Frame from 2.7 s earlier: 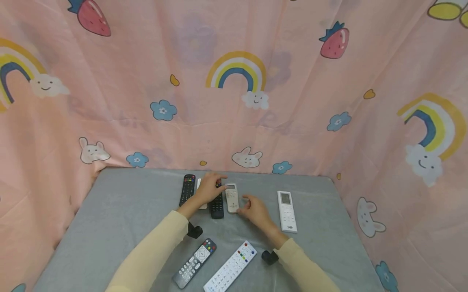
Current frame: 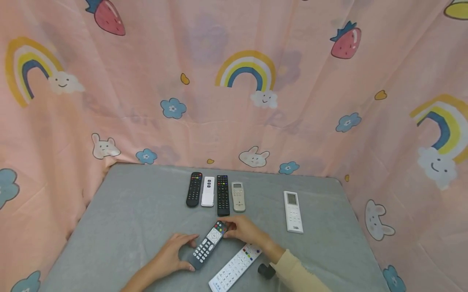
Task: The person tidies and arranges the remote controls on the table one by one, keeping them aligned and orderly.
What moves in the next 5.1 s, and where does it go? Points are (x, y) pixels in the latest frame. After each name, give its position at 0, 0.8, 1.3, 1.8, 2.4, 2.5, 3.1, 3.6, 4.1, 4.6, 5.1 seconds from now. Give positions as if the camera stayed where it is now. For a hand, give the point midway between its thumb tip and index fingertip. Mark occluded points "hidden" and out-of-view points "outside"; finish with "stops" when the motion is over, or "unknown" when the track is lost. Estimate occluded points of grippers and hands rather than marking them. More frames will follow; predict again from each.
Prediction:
black remote with white buttons: (208, 245) (228, 214) (233, 213) (241, 205) (250, 197) (251, 196) (253, 193) (253, 194) stops
left hand: (205, 249) (228, 224) (234, 222) (243, 214) (253, 206) (254, 205) (257, 202) (258, 203) (258, 206) stops
right hand: (227, 226) (243, 196) (246, 194) (254, 187) (262, 179) (262, 178) (263, 176) (263, 177) stops

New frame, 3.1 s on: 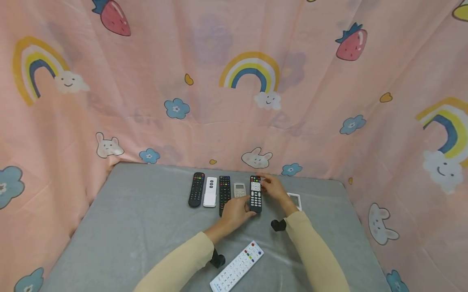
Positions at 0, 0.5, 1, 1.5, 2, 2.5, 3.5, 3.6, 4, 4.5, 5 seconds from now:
left hand: (260, 203) (260, 204) (260, 207) (260, 208) (260, 208) (260, 206) (231, 277) stops
right hand: (266, 177) (265, 178) (264, 180) (263, 181) (264, 181) (269, 179) (262, 235) (263, 239) (263, 247) stops

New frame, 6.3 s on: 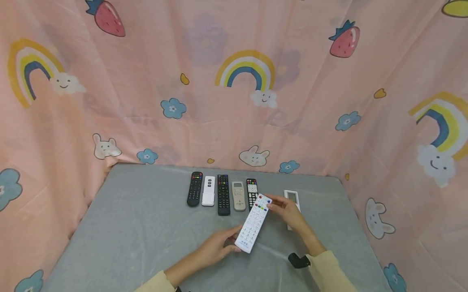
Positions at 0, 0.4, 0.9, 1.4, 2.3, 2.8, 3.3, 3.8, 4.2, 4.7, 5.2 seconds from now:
long white remote with colored buttons: (254, 223) (261, 211) (268, 200) (270, 194) (268, 193) (268, 195) (267, 195) (267, 195) (271, 190) stops
left hand: (249, 236) (259, 225) (268, 215) (272, 207) (273, 208) (273, 210) (272, 210) (272, 210) (274, 207) (276, 201) (292, 194)
right hand: (272, 199) (277, 187) (280, 178) (280, 172) (277, 173) (275, 174) (274, 175) (274, 175) (282, 170) (297, 180) (311, 205)

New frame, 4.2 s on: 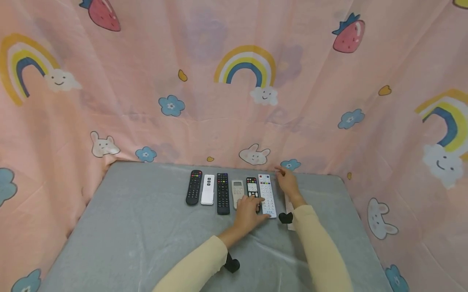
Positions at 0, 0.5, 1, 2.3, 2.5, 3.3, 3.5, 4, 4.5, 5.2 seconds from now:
white air conditioner remote with display: (289, 208) (289, 208) (289, 208) (289, 208) (289, 208) (301, 200) (303, 198) (300, 188) (297, 187) (295, 185)
left hand: (274, 206) (277, 201) (292, 193) (296, 192) (295, 192) (293, 194) (295, 190) (290, 182) (285, 182) (283, 181)
right hand: (282, 169) (298, 179) (312, 205) (308, 222) (308, 223) (306, 222) (307, 220) (302, 211) (299, 208) (296, 205)

